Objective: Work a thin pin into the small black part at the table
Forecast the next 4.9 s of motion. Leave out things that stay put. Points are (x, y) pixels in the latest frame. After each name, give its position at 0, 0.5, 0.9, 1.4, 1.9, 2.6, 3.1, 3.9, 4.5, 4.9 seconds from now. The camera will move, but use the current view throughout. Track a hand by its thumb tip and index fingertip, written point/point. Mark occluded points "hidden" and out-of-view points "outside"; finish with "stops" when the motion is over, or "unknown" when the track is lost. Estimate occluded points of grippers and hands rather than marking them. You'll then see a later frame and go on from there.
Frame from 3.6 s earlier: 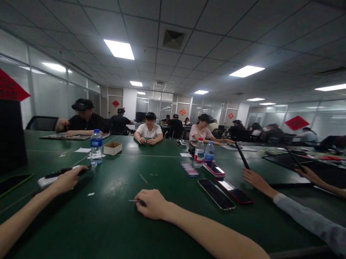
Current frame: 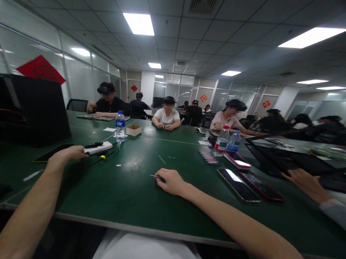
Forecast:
thin metal pin tool with dark handle: (158, 177) (157, 177) (158, 176) (167, 170) (169, 169) (168, 171) (168, 173) (165, 174) (165, 172) (166, 170)
small black plastic part: hidden (111, 146) (144, 171) (158, 171) (156, 170) (156, 171) (158, 171) (157, 173) (156, 173) (154, 170)
left hand: (89, 155)/(83, 156) (115, 149)/(114, 144) (146, 174)/(149, 169) (162, 174)/(162, 170) (160, 172)/(160, 169) (160, 174)/(159, 172) (161, 174)/(160, 171) (159, 177)/(165, 168) (158, 175)/(156, 172) (157, 172)/(156, 168)
right hand: (157, 180)/(156, 178) (157, 180)/(156, 178) (156, 177)/(160, 177) (165, 169)/(171, 171) (166, 169)/(173, 171) (166, 171)/(173, 174) (165, 174)/(170, 176) (163, 178)/(163, 171) (163, 174)/(165, 171) (165, 170)/(169, 172)

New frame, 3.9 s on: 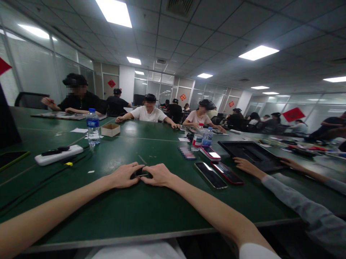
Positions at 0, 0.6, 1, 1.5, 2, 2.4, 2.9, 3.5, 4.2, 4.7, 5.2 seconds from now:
thin metal pin tool with dark handle: (145, 173) (145, 171) (147, 169) (146, 169) (145, 171) (146, 173) (145, 169) (141, 175) (143, 172) (134, 182) (142, 174)
left hand: (139, 177)/(145, 167) (139, 175)/(136, 173) (136, 172)/(136, 168) (137, 172)/(136, 168) (138, 173)/(137, 170) (138, 173)/(138, 172) (139, 174)/(134, 174) stops
right hand: (143, 178)/(143, 170) (143, 174)/(145, 170) (145, 169)/(150, 171) (144, 169)/(151, 170) (144, 171)/(150, 172) (144, 173)/(149, 173) (144, 171)/(148, 172) (140, 177)/(147, 176) (143, 172)/(150, 174) (136, 181)/(143, 180) (142, 174)/(150, 174)

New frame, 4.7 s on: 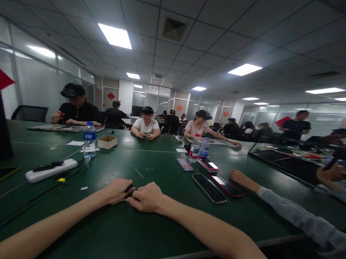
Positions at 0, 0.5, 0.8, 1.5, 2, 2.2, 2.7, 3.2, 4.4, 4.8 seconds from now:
thin metal pin tool with dark handle: (129, 199) (137, 189) (136, 188) (136, 187) (137, 188) (136, 186) (132, 198) (138, 184) (140, 185) (138, 187)
right hand: (131, 198)/(139, 196) (138, 189)/(145, 189) (138, 188)/(146, 189) (137, 187)/(146, 188) (136, 190)/(143, 190) (138, 186)/(146, 187) (131, 198)/(139, 196) (139, 184)/(147, 186) (138, 187)/(146, 189) (138, 187)/(147, 188)

